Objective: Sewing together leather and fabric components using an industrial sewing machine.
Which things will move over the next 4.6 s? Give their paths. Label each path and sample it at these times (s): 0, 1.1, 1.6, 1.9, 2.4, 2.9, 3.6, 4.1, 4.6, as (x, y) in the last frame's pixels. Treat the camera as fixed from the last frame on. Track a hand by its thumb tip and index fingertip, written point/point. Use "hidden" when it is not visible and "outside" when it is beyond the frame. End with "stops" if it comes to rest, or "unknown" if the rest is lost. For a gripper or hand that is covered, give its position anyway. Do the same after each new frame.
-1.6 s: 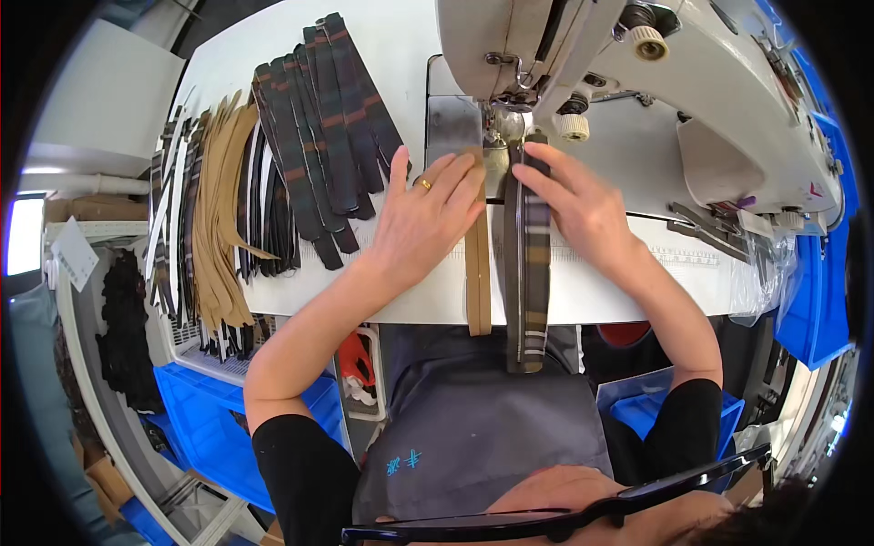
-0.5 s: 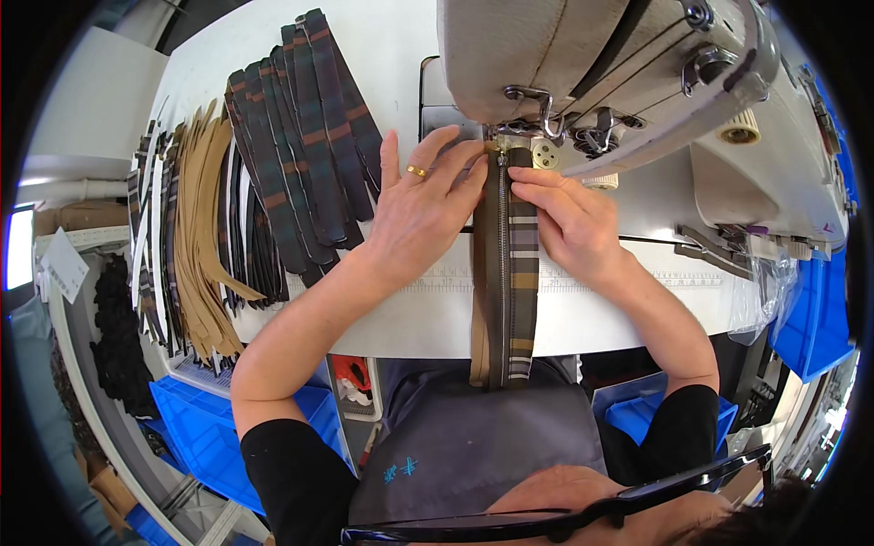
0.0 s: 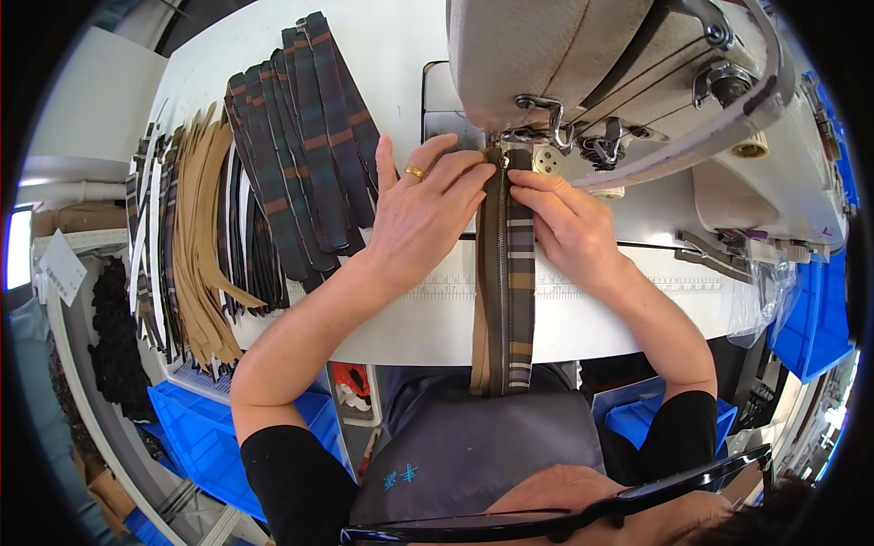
tan fabric strip: (481, 273) (479, 269) (489, 263) (485, 270) (483, 267) (476, 275) (480, 316) (480, 326) (474, 302)
dark green plaid strip: (347, 105) (347, 105) (347, 105) (347, 105) (358, 124) (420, 387) (474, 280) (473, 276) (490, 281)
left hand: (474, 197)/(484, 168) (472, 195)/(484, 169) (431, 165)/(440, 129) (307, 35)/(307, 30) (339, 35)/(330, 28) (427, 278)/(466, 246) (465, 198)/(491, 170) (465, 196)/(488, 168) (477, 218)/(493, 177)
right hand: (534, 211)/(520, 191) (515, 214)/(504, 186) (520, 211)/(514, 186) (512, 213)/(506, 188) (514, 210)/(507, 186) (511, 208)/(505, 185) (510, 220)/(505, 188) stops

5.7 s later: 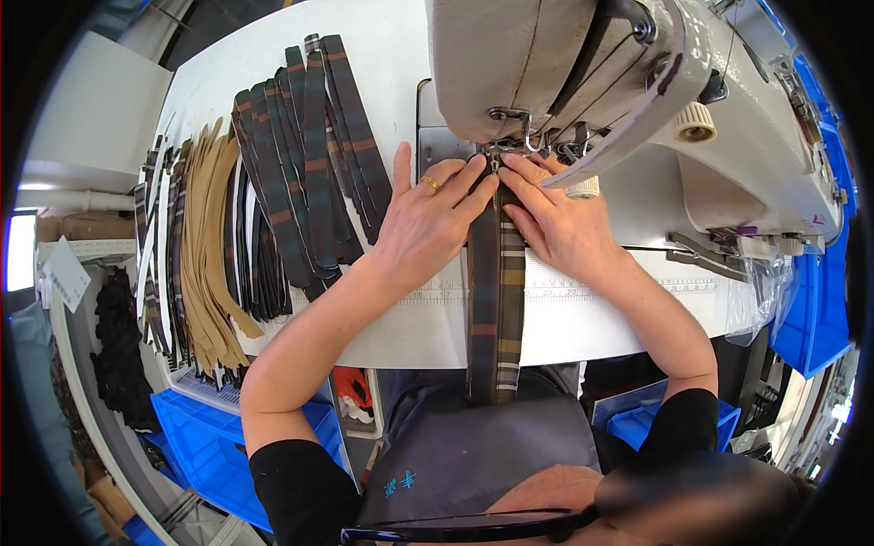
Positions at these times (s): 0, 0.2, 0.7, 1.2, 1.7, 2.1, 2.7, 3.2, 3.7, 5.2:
tan fabric strip: hidden hidden (471, 317) (473, 318) (473, 304) (473, 296) (471, 287) (473, 289) (483, 332) hidden
dark green plaid strip: (483, 280) (485, 279) (487, 277) (488, 277) (490, 276) (489, 274) (487, 267) (493, 263) (465, 243) (479, 247)
left hand: (458, 215)/(487, 177) (459, 211)/(488, 175) (451, 203)/(495, 176) (455, 207)/(492, 175) (458, 215)/(485, 185) (462, 210)/(487, 175) (457, 211)/(487, 169) (462, 199)/(495, 172) (484, 300)/(488, 291) (465, 362)/(478, 351)
right hand: (511, 209)/(509, 174) (512, 204)/(509, 172) (502, 142)/(490, 124) (527, 157)/(518, 136) (517, 203)/(506, 175) (523, 195)/(508, 164) (535, 183)/(511, 157) (529, 195)/(505, 147) (552, 257)/(545, 230) (501, 380)/(495, 367)

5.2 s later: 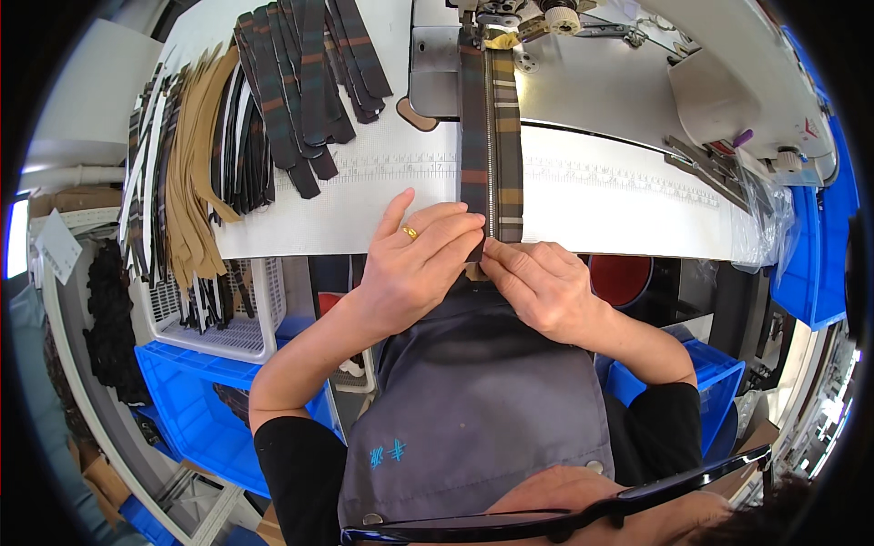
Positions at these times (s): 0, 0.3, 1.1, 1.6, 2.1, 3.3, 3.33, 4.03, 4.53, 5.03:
zipper with olive plaid trim: (504, 147) (505, 148) (504, 148) (505, 148) (506, 145) (500, 82) (500, 79) (498, 62) (488, 56) hidden
dark green plaid strip: (472, 147) (474, 148) (474, 149) (477, 145) (475, 146) (474, 97) (474, 95) (474, 61) (472, 50) hidden
left hand: (458, 253)/(473, 233) (461, 250)/(478, 233) (473, 243)/(481, 227) (474, 233)/(481, 219) (471, 122)/(469, 90) (470, 116)/(473, 83) (469, 115)/(471, 83) (466, 113)/(473, 77) (467, 109)/(470, 69) outside
right hand: (499, 276)/(492, 255) (498, 276)/(493, 257) (511, 261)/(495, 232) (520, 267)/(498, 239) (518, 271)/(495, 239) (520, 192)/(494, 161) (520, 188)/(494, 158) (517, 121)/(491, 97) (512, 98)/(498, 71) (531, 119)/(514, 94)

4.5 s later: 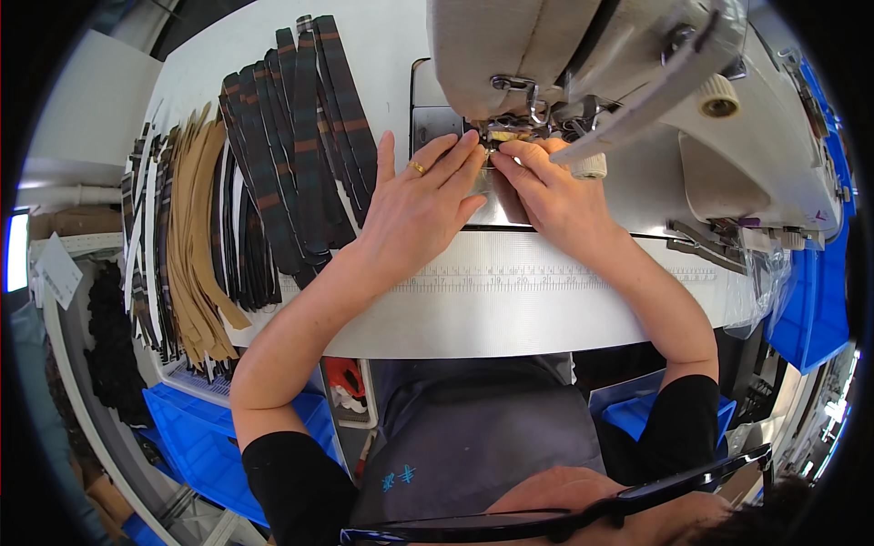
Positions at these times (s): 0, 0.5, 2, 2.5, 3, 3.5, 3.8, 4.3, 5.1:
zipper with olive plaid trim: (494, 142) hidden (284, 450) hidden hidden hidden hidden hidden hidden
tan fabric strip: (209, 225) (209, 225) (209, 225) (206, 216) (160, 194) (492, 255) (492, 268) (462, 275) (470, 247)
olive plaid strip: hidden hidden hidden hidden (167, 273) (237, 234) (330, 195) stops
olive zipper with metal teeth: hidden hidden hidden hidden hidden hidden hidden (687, 249) (587, 315)
left hand: (470, 199)/(474, 155) (456, 26)/(433, 2) (264, 450)/(266, 453) (152, 313)/(148, 301) (167, 199)/(154, 196) (276, 141)/(269, 143) (491, 211)/(482, 156) (483, 220)/(489, 157) (526, 398)/(520, 393)
right hand: (517, 187)/(503, 159) (536, 211)/(520, 187) (232, 264)/(220, 262) (251, 297)/(229, 287) (158, 224)/(158, 219) (515, 363)/(525, 351) (491, 378)/(504, 367) (700, 255)/(702, 248) (578, 268)/(585, 231)

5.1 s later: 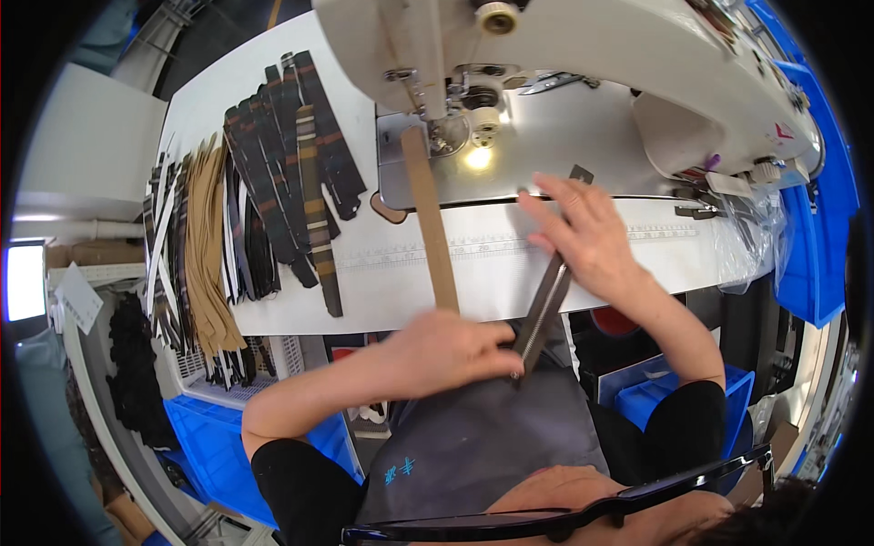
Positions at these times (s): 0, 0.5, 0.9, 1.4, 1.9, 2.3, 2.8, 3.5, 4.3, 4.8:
tan fabric strip: (432, 229) (443, 250) (444, 251) (445, 250) (446, 250) (440, 246) (442, 244) (444, 243) (438, 247) (436, 250)
olive plaid strip: (315, 212) (315, 212) (315, 212) (315, 212) (315, 212) (315, 212) (315, 212) (315, 212) (320, 213) (400, 260)
olive zipper with metal teeth: (550, 280) (518, 260) (525, 243) (520, 240) (475, 235) (461, 237) (463, 238) (464, 239) (457, 244) (457, 243)
left hand: (501, 367)/(498, 365) (445, 220)/(435, 162) (443, 202)/(434, 152) (444, 199)/(438, 152) (437, 191)/(430, 159) (426, 185)/(427, 161) (429, 185)/(430, 159) (398, 159)/(398, 141) (307, 129)/(289, 121) (393, 204)/(418, 171)
right hand: (538, 238)/(534, 200) (506, 236)/(490, 193) (533, 208)/(509, 172) (522, 202)/(502, 181) (482, 190)/(468, 179) (471, 184)/(452, 173) (473, 189)/(453, 173) (462, 192)/(451, 166) (453, 190)/(442, 165) (451, 193)/(443, 167)

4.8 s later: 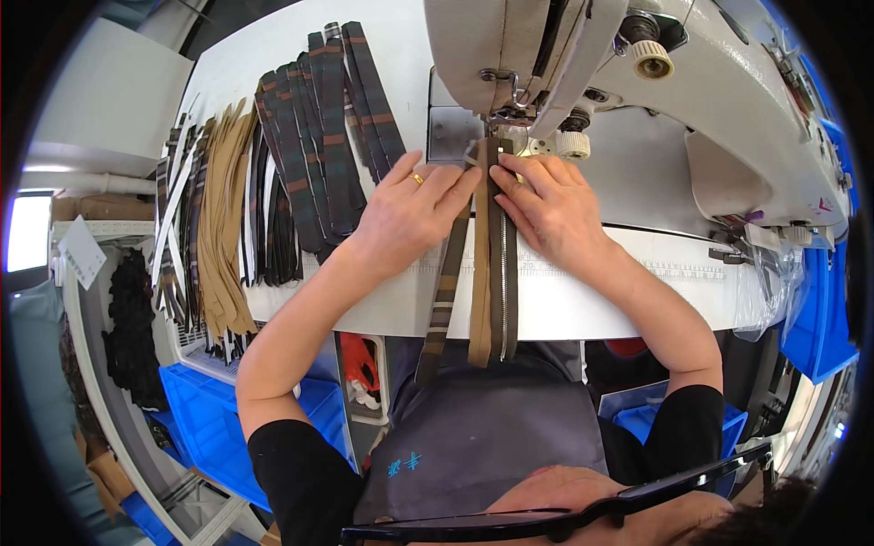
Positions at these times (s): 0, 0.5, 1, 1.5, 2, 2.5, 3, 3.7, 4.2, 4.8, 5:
tan fabric strip: (481, 257) (482, 260) (482, 282) (482, 287) (482, 290) (490, 315) (492, 327) (490, 330) (482, 319) (472, 305) hidden
olive plaid strip: (449, 266) (460, 251) (472, 253) (472, 254) (471, 254) (481, 252) (485, 251) (484, 248) stops
left hand: (442, 202)/(475, 172) (459, 182)/(479, 160) (464, 183)/(484, 162) (465, 182)/(484, 159) (470, 192)/(494, 160) (466, 189)/(494, 156) (468, 184)/(497, 149) (470, 179)/(497, 147) (472, 187)/(494, 162) (468, 180)/(492, 151) (468, 178)/(491, 151)
right hand: (503, 199)/(500, 171) (504, 204)/(503, 177) (504, 208)/(504, 175) (505, 207)/(502, 176) (512, 200)/(510, 166) (512, 192)/(508, 159) (512, 190)/(516, 168) (513, 186)/(516, 162) (512, 189)/(512, 164) (529, 172)/(511, 136) (531, 172)/(503, 133)

